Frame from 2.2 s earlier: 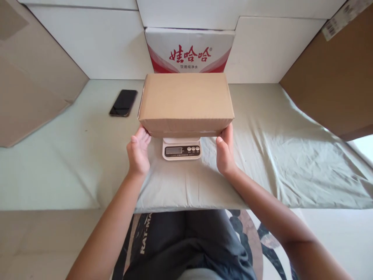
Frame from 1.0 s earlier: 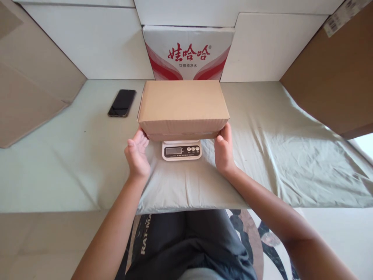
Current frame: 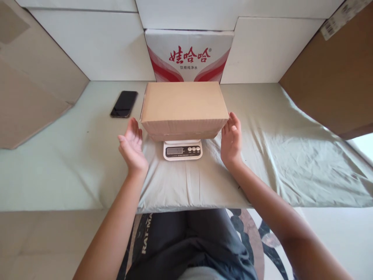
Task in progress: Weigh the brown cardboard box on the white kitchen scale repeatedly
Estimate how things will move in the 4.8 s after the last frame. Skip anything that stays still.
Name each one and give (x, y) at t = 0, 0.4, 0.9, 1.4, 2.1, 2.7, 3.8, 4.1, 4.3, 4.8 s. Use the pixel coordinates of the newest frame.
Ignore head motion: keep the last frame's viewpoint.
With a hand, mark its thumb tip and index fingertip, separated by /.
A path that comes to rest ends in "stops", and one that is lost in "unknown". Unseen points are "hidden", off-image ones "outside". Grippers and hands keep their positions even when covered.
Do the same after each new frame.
brown cardboard box: (184, 111) (184, 111) (184, 111) (184, 111) (184, 111) (184, 111) (185, 112) (185, 112) (186, 111) (185, 91)
left hand: (115, 134)/(134, 118) (117, 129)/(134, 117) (113, 128)/(133, 116) (112, 128)/(133, 115) (122, 127)/(137, 116) (129, 131)/(146, 118) (132, 132)/(148, 118) (131, 133)/(150, 122) (136, 134)/(152, 124) (120, 102)/(155, 100)
right hand: (232, 124)/(228, 113) (235, 120)/(228, 115) (238, 119)/(230, 117) (240, 119)/(229, 117) (238, 119)/(229, 120) (230, 122)/(223, 107) (226, 124)/(217, 108) (226, 124)/(215, 108) (224, 125)/(213, 108) (229, 102)/(218, 78)

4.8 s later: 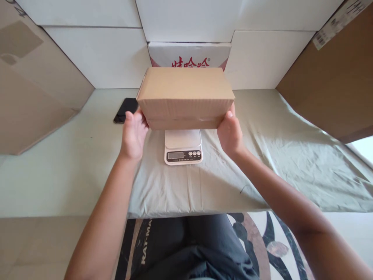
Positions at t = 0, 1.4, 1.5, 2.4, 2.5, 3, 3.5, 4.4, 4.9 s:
brown cardboard box: (185, 98) (183, 97) (184, 97) (184, 97) (184, 98) (184, 97) (184, 98) (184, 114) (183, 117)
left hand: (125, 110)/(157, 107) (149, 100)/(159, 99) (149, 100)/(158, 98) (149, 102)/(159, 100) (149, 102)/(158, 99) (151, 101)/(161, 100) (154, 102)/(163, 100) (141, 145)/(156, 126) (142, 144)/(155, 126)

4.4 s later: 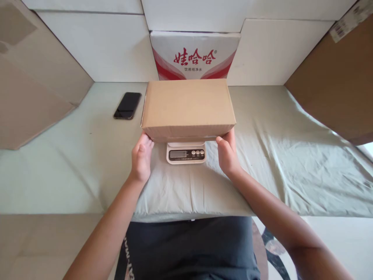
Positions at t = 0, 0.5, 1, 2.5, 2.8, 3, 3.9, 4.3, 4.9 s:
left hand: (143, 143)/(158, 123) (143, 143)/(157, 123) (134, 143)/(146, 118) (123, 118)/(146, 107) (127, 115)/(150, 107) (128, 116)/(148, 105) (135, 128)/(146, 106) (129, 125)/(143, 107) (127, 126)/(143, 107)
right hand: (214, 138)/(216, 114) (214, 137)/(217, 113) (225, 132)/(229, 110) (234, 123)/(230, 112) (233, 123)/(229, 112) (233, 124)/(228, 114) (233, 124)/(228, 111) (232, 128)/(226, 112) (231, 129)/(226, 113)

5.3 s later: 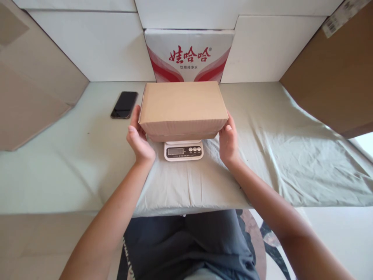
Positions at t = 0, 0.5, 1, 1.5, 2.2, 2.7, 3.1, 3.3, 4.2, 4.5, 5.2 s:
left hand: (126, 124)/(139, 106) (122, 122)/(139, 105) (118, 123)/(139, 104) (120, 124)/(139, 104) (115, 125)/(142, 106) (118, 127)/(144, 108) (118, 126)/(144, 108) (118, 126)/(145, 109) (130, 120)/(140, 110) (133, 119)/(146, 118) (135, 121)/(144, 131)
right hand: (226, 125)/(221, 109) (228, 122)/(223, 108) (228, 121)/(223, 108) (226, 121)/(219, 107) (225, 122)/(218, 109) (224, 122)/(216, 110) (225, 122)/(215, 109) (225, 122)/(216, 110) (222, 125)/(214, 112) (221, 125)/(213, 113) (220, 125)/(209, 114)

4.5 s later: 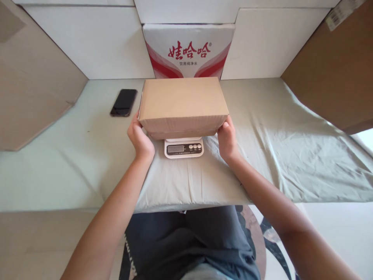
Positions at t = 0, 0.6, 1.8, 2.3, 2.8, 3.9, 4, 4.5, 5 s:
brown cardboard box: (183, 108) (183, 108) (185, 98) (180, 77) (180, 87) (182, 88) (182, 88) (181, 87) (182, 70)
left hand: (133, 116)/(146, 116) (135, 118)/(144, 129) unknown
right hand: (222, 121)/(213, 110) (220, 122)/(210, 110) (224, 111)/(214, 94) unknown

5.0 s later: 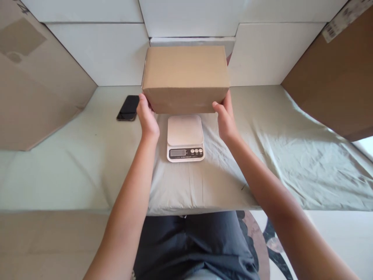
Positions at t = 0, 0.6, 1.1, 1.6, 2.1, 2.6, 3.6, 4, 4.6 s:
brown cardboard box: (186, 80) (185, 106) (186, 112) stops
left hand: (139, 94)/(155, 93) (140, 126)/(153, 113) (142, 129)/(154, 116) (143, 129)/(156, 120) (131, 128)/(142, 111) (122, 130)/(139, 111) (125, 127)/(143, 111) (125, 127)/(145, 111) (125, 127)/(147, 112)
right hand: (203, 100)/(219, 72) (208, 131)/(224, 98) (207, 133)/(220, 105) (209, 134)/(220, 107) (227, 128)/(228, 107) (233, 123)/(226, 111) (232, 122)/(225, 115) (230, 121)/(224, 115) (229, 121)/(222, 116)

